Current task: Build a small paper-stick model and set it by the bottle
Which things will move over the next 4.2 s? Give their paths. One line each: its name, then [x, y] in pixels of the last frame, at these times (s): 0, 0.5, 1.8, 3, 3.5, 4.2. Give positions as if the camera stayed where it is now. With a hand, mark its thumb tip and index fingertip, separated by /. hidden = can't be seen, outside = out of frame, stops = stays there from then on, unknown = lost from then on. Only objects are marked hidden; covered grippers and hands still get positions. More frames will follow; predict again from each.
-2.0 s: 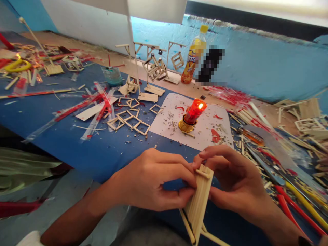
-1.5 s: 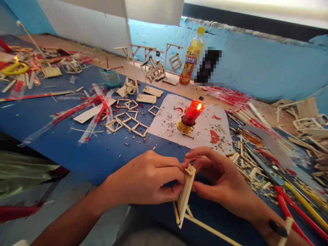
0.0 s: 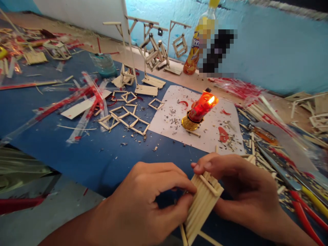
stick model with slatted base and long post: [201, 205] [198, 206] [195, 195] [195, 199] stops
left hand: [188, 195]/[202, 199] [191, 195]/[201, 199] [191, 219]/[199, 192] [188, 192]/[196, 193] [197, 189]/[188, 191] [190, 180]/[191, 190]
right hand: [202, 195]/[207, 172] [201, 193]/[203, 173] [197, 191]/[198, 168] [204, 187]/[196, 168] [205, 185]/[197, 167] [208, 189]/[199, 168]

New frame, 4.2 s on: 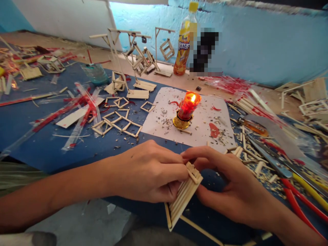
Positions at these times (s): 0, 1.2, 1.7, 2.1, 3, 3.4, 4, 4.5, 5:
stick model with slatted base and long post: [183, 195] [181, 192] [183, 191] [181, 193] [181, 193] [180, 194] [182, 179] [191, 194] [190, 190]
left hand: [177, 177]/[178, 186] [175, 182]/[180, 185] [179, 179]/[166, 194] [189, 182]/[174, 190] [180, 180]/[177, 184] [184, 176]/[176, 188] [177, 167]/[180, 169] [185, 180]/[188, 179] [185, 180]/[191, 181]
right hand: [196, 184]/[182, 163] [191, 186]/[185, 162] [191, 182]/[184, 162] [189, 183]/[184, 160] [192, 187]/[186, 162] [191, 184]/[184, 164] [189, 160]/[181, 148] [198, 172]/[188, 149] [198, 171]/[188, 148]

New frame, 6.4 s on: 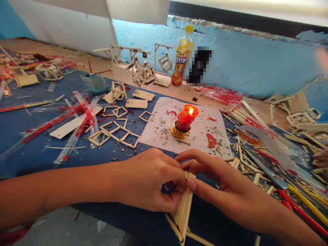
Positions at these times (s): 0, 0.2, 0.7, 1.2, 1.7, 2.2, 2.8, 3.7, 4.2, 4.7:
left hand: [179, 189]/[179, 198] [179, 191]/[182, 199] [175, 190]/[182, 194] [175, 198]/[183, 202] [177, 195]/[183, 201] [175, 191]/[183, 202] [178, 190]/[177, 199] [177, 199]/[184, 198] [179, 192]/[180, 202] [177, 189]/[178, 200]

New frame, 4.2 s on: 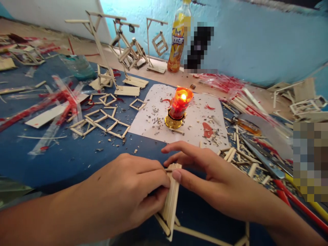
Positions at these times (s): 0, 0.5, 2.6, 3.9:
stick model with slatted base and long post: [171, 200] [171, 200] [167, 188] [167, 190]
left hand: [166, 185]/[167, 194] [165, 181]/[165, 193] [159, 208]/[163, 192] [164, 211]/[162, 191]
right hand: [172, 173]/[160, 153] [172, 172]/[159, 150] [175, 176]/[172, 149] [178, 171]/[172, 147]

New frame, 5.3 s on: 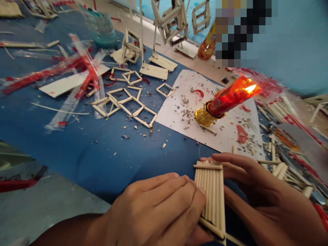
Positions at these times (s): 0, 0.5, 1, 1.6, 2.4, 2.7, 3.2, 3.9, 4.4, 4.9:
stick model with slatted base and long post: [211, 198] [211, 199] [212, 199] [212, 199] [213, 206] [214, 207] [214, 207] [216, 204] stops
left hand: [218, 230]/[206, 198] [218, 235]/[206, 199] [219, 230]/[206, 198] [215, 227]/[204, 198] [208, 200]/[210, 201] [208, 200]/[213, 198] [203, 189]/[209, 200] [203, 184]/[208, 199] [203, 187]/[212, 194] [202, 192]/[211, 195]
right hand: [213, 180]/[212, 161] [216, 185]/[215, 164] [215, 180]/[213, 164] [216, 181]/[217, 161] [214, 183]/[213, 162] [224, 201]/[221, 157] [212, 245]/[228, 148] outside/[225, 145] outside/[226, 147] outside/[229, 146]

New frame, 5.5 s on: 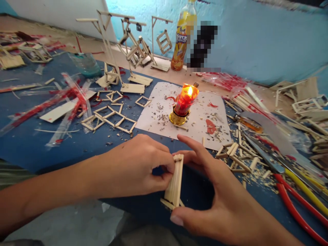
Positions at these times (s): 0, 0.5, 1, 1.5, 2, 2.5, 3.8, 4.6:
stick model with slatted base and long post: [175, 182] [175, 181] [174, 182] [175, 181] [175, 181] [174, 183] [161, 160] [160, 161]
left hand: [170, 170]/[173, 180] [166, 171]/[170, 182] [166, 176]/[175, 176] [167, 175]/[174, 179] [169, 173]/[168, 179] [164, 173]/[168, 181] [156, 170]/[170, 155] [157, 162]/[157, 161]
right hand: [170, 217]/[177, 137] [171, 214]/[178, 138] [172, 213]/[180, 137] [172, 213]/[180, 136] [172, 217]/[178, 137] [172, 207]/[175, 139] [251, 168]/[227, 130] [176, 160]/[169, 136]

